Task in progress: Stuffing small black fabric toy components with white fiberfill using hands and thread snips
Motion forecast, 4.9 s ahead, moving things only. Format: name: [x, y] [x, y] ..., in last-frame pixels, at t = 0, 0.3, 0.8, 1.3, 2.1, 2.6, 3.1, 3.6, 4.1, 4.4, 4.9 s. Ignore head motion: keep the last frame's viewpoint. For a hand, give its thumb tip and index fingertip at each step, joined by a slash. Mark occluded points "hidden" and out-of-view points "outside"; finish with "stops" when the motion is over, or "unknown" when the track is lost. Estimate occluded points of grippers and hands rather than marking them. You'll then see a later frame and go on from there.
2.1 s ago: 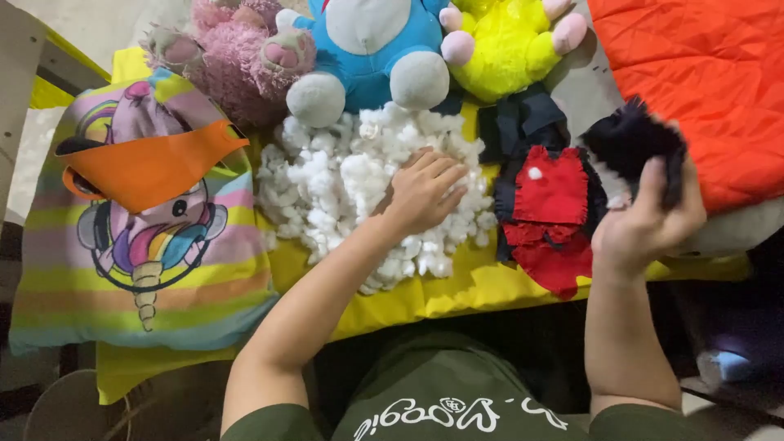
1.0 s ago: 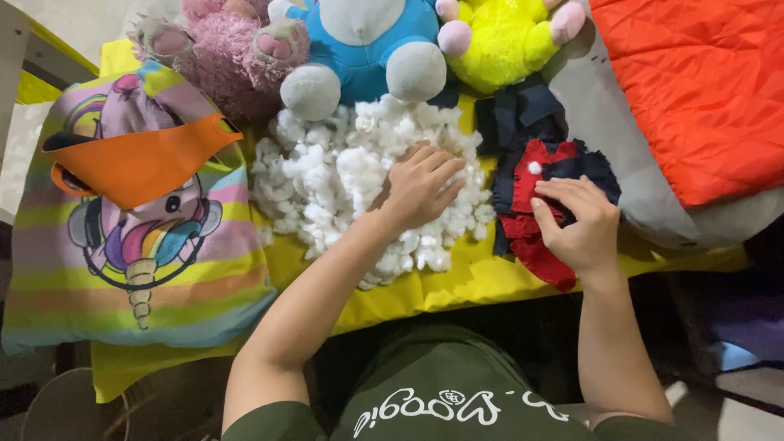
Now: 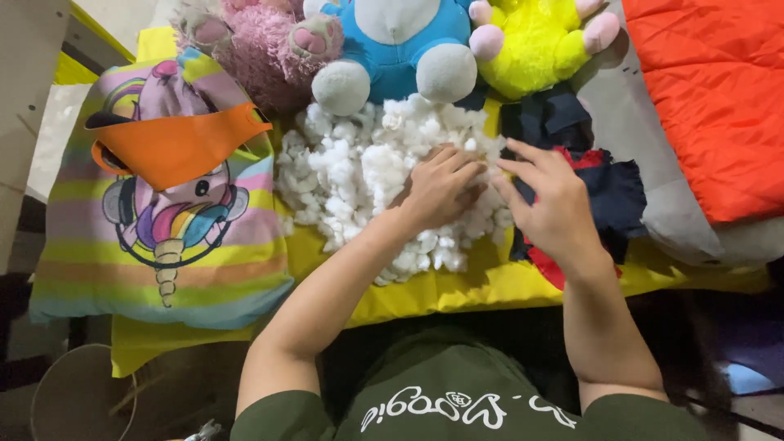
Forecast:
frayed dark fabric piece: [611, 198] [599, 185] [575, 167] [557, 190] stops
left hand: [487, 183]/[482, 169] [486, 183]/[482, 172] [486, 182]/[485, 167] [478, 192]/[501, 162] [503, 204]/[501, 177] [493, 196]/[499, 174] [492, 198]/[498, 174] [492, 199]/[496, 176] [494, 191]/[495, 168] [511, 191]/[514, 168] [488, 126]/[464, 75]
right hand: [494, 174]/[498, 164] [564, 213]/[583, 189] [559, 181]/[561, 179] [439, 188]/[449, 124] [440, 183]/[446, 153] [551, 182]/[548, 151] [617, 112]/[622, 98] [584, 97]/[587, 51] [526, 112]/[530, 109] [440, 201]/[453, 192] [437, 203]/[444, 170]

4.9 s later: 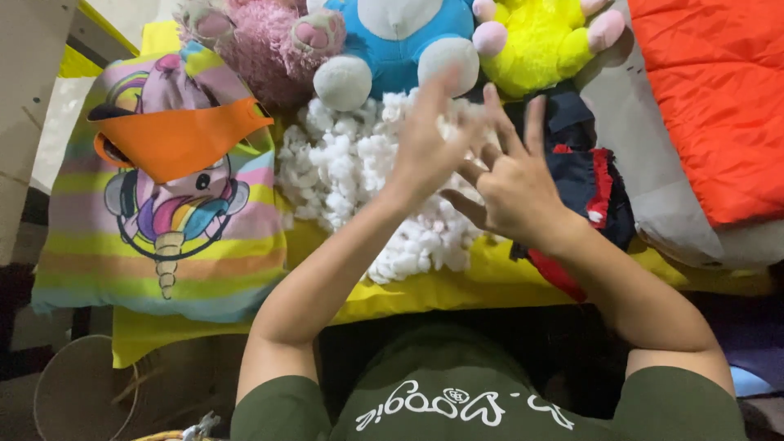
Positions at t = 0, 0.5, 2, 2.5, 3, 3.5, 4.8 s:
small black fabric square: [517, 118] [517, 118] [542, 128] [466, 150] [418, 153] [426, 156] [440, 149]
left hand: [491, 123]/[468, 72] [483, 55]/[453, 103] [538, 112]/[543, 103] [454, 133]/[446, 131] [388, 142]/[401, 135] [421, 169]/[409, 137] [412, 165]/[413, 149]
right hand: [439, 200]/[447, 168] [425, 205]/[417, 150] [648, 180]/[634, 175] [464, 179]/[468, 161] [436, 148]/[432, 135] [440, 138]/[432, 135] [462, 143]/[459, 142]

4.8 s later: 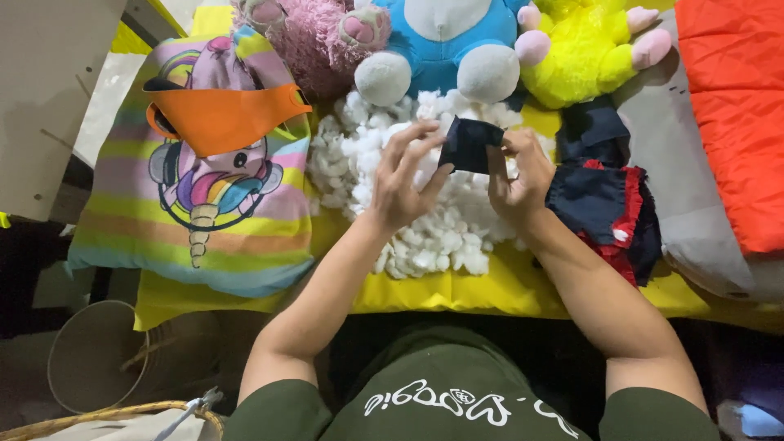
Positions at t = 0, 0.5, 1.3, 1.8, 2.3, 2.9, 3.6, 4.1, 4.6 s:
small black fabric square: [472, 146] [455, 156] [462, 152] [484, 130] [456, 153] [453, 153] [441, 157] [483, 128] [475, 148]
left hand: [443, 159]/[446, 143] [452, 170]/[452, 149] [438, 158]/[428, 167] [447, 162]/[434, 145] [432, 161]/[445, 152] [449, 169]/[442, 166] [448, 175]/[434, 166] [429, 150]/[429, 141] [426, 158]/[426, 132]
right hand: [494, 142]/[490, 142] [484, 151]/[488, 146] [494, 141]/[489, 142] [510, 133]/[514, 124] [490, 151]/[493, 143] [488, 147]/[493, 141] [470, 155]/[475, 147] [507, 138]/[509, 130] [499, 150]/[508, 120]

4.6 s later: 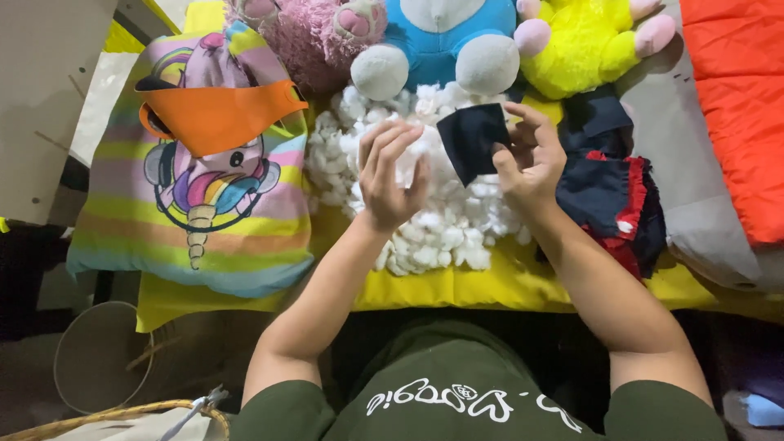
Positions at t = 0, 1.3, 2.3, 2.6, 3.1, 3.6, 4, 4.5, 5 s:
small black fabric square: [474, 141] [602, 180] [591, 173] [612, 169] [617, 182] stops
black thread snips: hidden hidden hidden hidden hidden hidden hidden [556, 198] [585, 197]
left hand: [424, 153]/[424, 126] [453, 154]/[453, 147] [449, 156]/[453, 150] [449, 154]/[453, 150] [451, 155]/[453, 150] [451, 155]/[453, 150] [450, 157]/[453, 152] [449, 157]/[449, 149] [433, 139]/[431, 126]
right hand: [499, 143]/[508, 112] [631, 204]/[645, 179] [552, 198]/[555, 185] [567, 207]/[570, 192] [544, 222]/[555, 201] [517, 167]/[518, 159] [518, 228]/[520, 213] [566, 203]/[568, 191] [590, 212]/[600, 219]

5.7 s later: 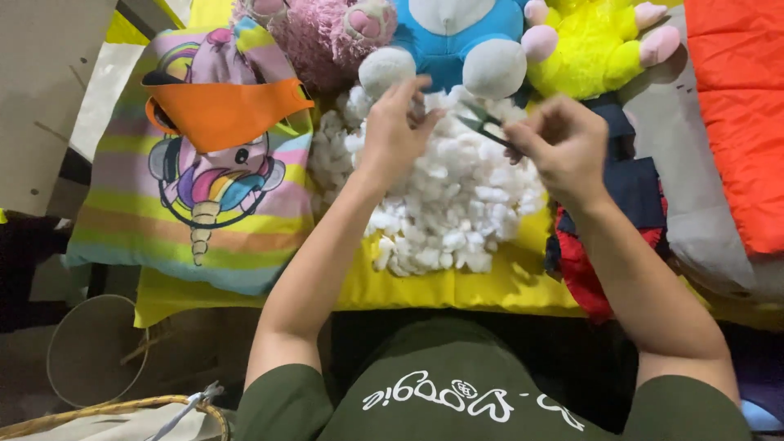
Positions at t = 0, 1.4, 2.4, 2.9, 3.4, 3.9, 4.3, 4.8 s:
black thread snips: [490, 127] [523, 160] [531, 155] [518, 167] [529, 168] [516, 156] [498, 139] [479, 130]
white fiberfill tuft: hidden hidden hidden [483, 143] [480, 139] [476, 135] [474, 132] [458, 139]
left hand: [440, 114]/[430, 85] [450, 141]/[460, 122] [413, 145]/[439, 132] [474, 165]/[486, 156] [484, 164]/[505, 161] [475, 159]/[488, 151] [463, 143]/[466, 126] [457, 144]/[460, 118]
right hand: [497, 126]/[520, 132] [512, 129]/[513, 125] [525, 127]/[523, 119] [498, 143]/[493, 139] [515, 143]/[507, 135] [499, 135]/[502, 125] [476, 142]/[490, 119] [472, 141]/[473, 117]

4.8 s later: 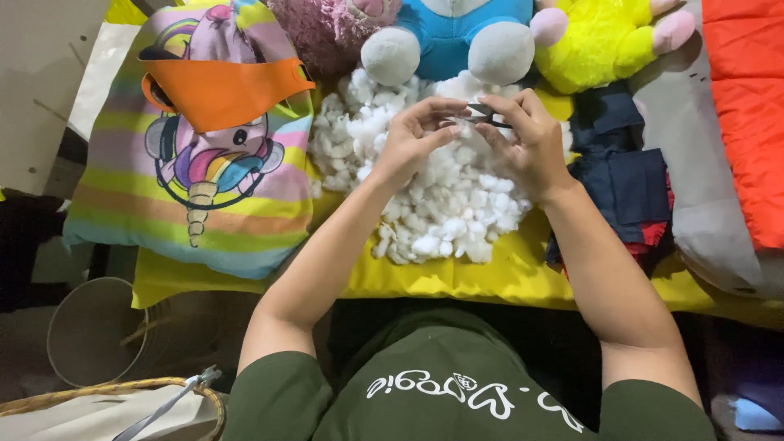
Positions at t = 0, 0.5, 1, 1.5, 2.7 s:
black thread snips: [485, 114] [478, 123] [480, 126] [478, 124] [514, 145]
white fiberfill tuft: [463, 123] [459, 127] [463, 129] [464, 130] [478, 134]
left hand: [462, 128]/[466, 100] [461, 128]/[462, 100] [464, 133]/[465, 105] [465, 134]/[465, 105] [479, 150]/[472, 119]
right hand: [477, 125]/[479, 100] [472, 132]/[470, 108] [473, 131]/[470, 114] [474, 127]/[474, 112] [475, 131]/[476, 131]

